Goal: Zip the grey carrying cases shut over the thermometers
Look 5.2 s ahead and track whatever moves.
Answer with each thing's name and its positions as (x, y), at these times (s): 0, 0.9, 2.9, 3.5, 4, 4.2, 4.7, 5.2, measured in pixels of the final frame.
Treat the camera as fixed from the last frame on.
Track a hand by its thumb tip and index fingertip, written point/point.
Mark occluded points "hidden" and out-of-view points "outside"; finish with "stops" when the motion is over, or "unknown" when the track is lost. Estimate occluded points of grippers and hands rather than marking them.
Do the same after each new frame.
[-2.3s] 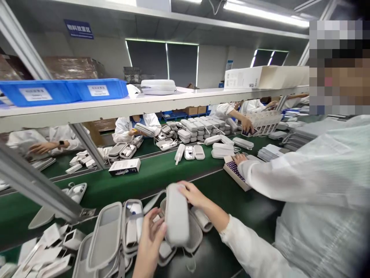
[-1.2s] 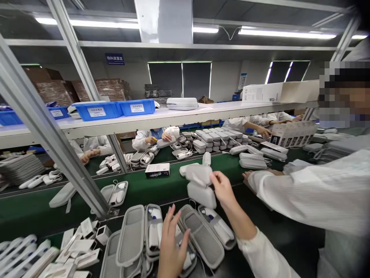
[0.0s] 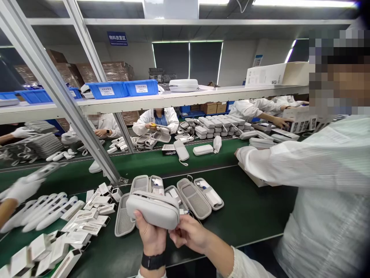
grey carrying case: (153, 209) (178, 219) (234, 147) stops
grey carrying case: (208, 193) (208, 193) (178, 206) (161, 212) (167, 228) (155, 221) (184, 232) (185, 233)
left hand: (132, 211)/(145, 195) (184, 234)/(179, 214) (172, 210)/(179, 199) (155, 217)/(161, 204) (175, 235)/(167, 224) (160, 231)/(156, 213) (190, 247)/(186, 220) (190, 249)/(184, 222)
right hand: (175, 221)/(173, 231) (187, 204)/(194, 213) (201, 222)/(197, 231) (187, 221)/(186, 231) (194, 212)/(204, 220) (191, 220)/(199, 231) (193, 213)/(203, 224) (195, 213)/(204, 227)

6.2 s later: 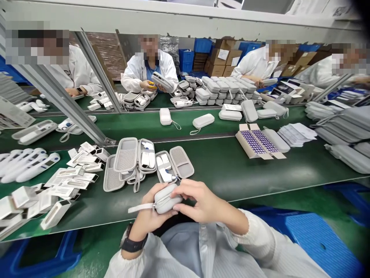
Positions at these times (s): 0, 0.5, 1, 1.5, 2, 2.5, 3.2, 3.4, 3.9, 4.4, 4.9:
grey carrying case: (167, 198) (170, 199) (165, 193) (167, 200) (164, 198) (161, 197) (172, 208) (177, 211) (178, 228) (171, 235) (180, 238)
left hand: (175, 209)/(166, 185) (177, 207)/(169, 182) (174, 198)/(164, 185) (178, 207)/(166, 189) (174, 205)/(162, 187) (156, 204)/(149, 179) (177, 219)/(166, 193) (185, 219)/(174, 196) (184, 231)/(179, 208) (177, 240)/(176, 221) (187, 246)/(179, 226)
right hand: (175, 209)/(171, 199) (175, 212)/(174, 199) (186, 198)/(191, 193) (178, 198)/(181, 190) (171, 209)/(169, 184) (173, 198)/(174, 195) (183, 202)/(190, 208) (190, 197)/(194, 200) (188, 206)/(198, 216) (179, 219)/(185, 223) (187, 222)/(198, 226)

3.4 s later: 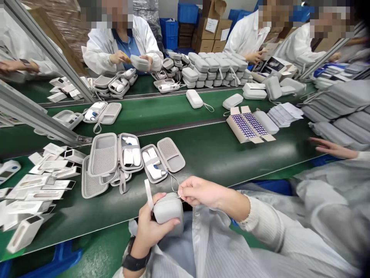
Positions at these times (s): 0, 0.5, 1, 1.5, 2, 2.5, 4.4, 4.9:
grey carrying case: (168, 211) (171, 226) (164, 234) (173, 238) (172, 237) (181, 222) (207, 93) (207, 93)
grey carrying case: (103, 113) (103, 113) (103, 113) (103, 113) (103, 113) (103, 113) (103, 113) (139, 65)
left hand: (177, 218)/(164, 196) (176, 230)/(170, 207) (170, 240)/(167, 222) (181, 245)/(171, 228) (178, 246)/(170, 226) (196, 232)/(188, 210) unknown
right hand: (180, 197)/(185, 199) (179, 206)/(190, 213) (171, 219)/(178, 222) (178, 224)/(191, 227) (187, 230)/(198, 234) (178, 226)/(180, 231) unknown

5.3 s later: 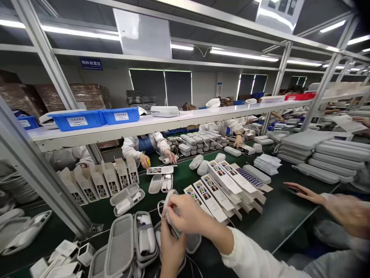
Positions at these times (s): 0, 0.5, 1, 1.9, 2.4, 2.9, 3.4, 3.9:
grey carrying case: (171, 210) (163, 227) (159, 234) (161, 255) (144, 257) (162, 263) (180, 267) (176, 271)
left hand: (186, 222)/(170, 207) (150, 233)/(156, 218) (145, 238)/(143, 224) (151, 262)/(142, 242) (124, 263)/(136, 238) (166, 266)/(157, 246) outside/(180, 252) (189, 274)/(169, 266)
right hand: (169, 208)/(168, 212) (185, 235)/(181, 240) (190, 228)/(197, 238) (189, 240)/(199, 246) (178, 260)/(188, 273) (179, 246)/(189, 256) (181, 252)/(192, 256) (180, 243)/(191, 250)

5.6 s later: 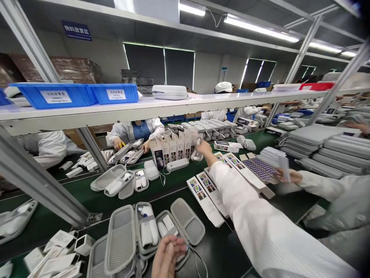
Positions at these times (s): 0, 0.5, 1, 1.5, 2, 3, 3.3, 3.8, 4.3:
grey carrying case: (198, 152) outside outside outside outside outside (189, 273) (161, 183) (169, 176)
right hand: (196, 147)/(198, 146) outside outside outside outside (209, 272)/outside (204, 231)/(200, 232) (171, 180)/(169, 178) (177, 185)/(178, 183)

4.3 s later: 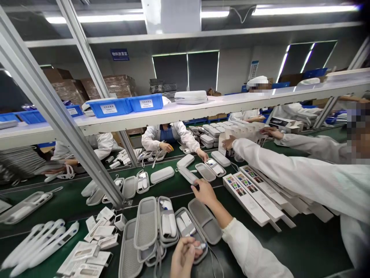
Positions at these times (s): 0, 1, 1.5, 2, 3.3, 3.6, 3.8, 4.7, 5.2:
grey carrying case: (197, 228) (204, 244) outside outside (197, 228) (197, 177) (203, 161) (218, 159) (218, 159)
grey carrying case: (188, 176) (232, 173) stops
grey carrying case: (136, 185) (136, 185) (136, 185) (136, 185) (136, 185) (136, 185) (136, 185) (199, 228) (202, 247)
left hand: (192, 244)/(194, 243) (192, 244)/(198, 241) outside outside (191, 226)/(190, 218) (196, 237)/(196, 234) (193, 250)/(195, 252) (183, 225)/(190, 219) (185, 231)/(193, 219)
right hand: (195, 185)/(196, 184) (213, 233)/(205, 227) outside (221, 269)/(229, 275) unknown

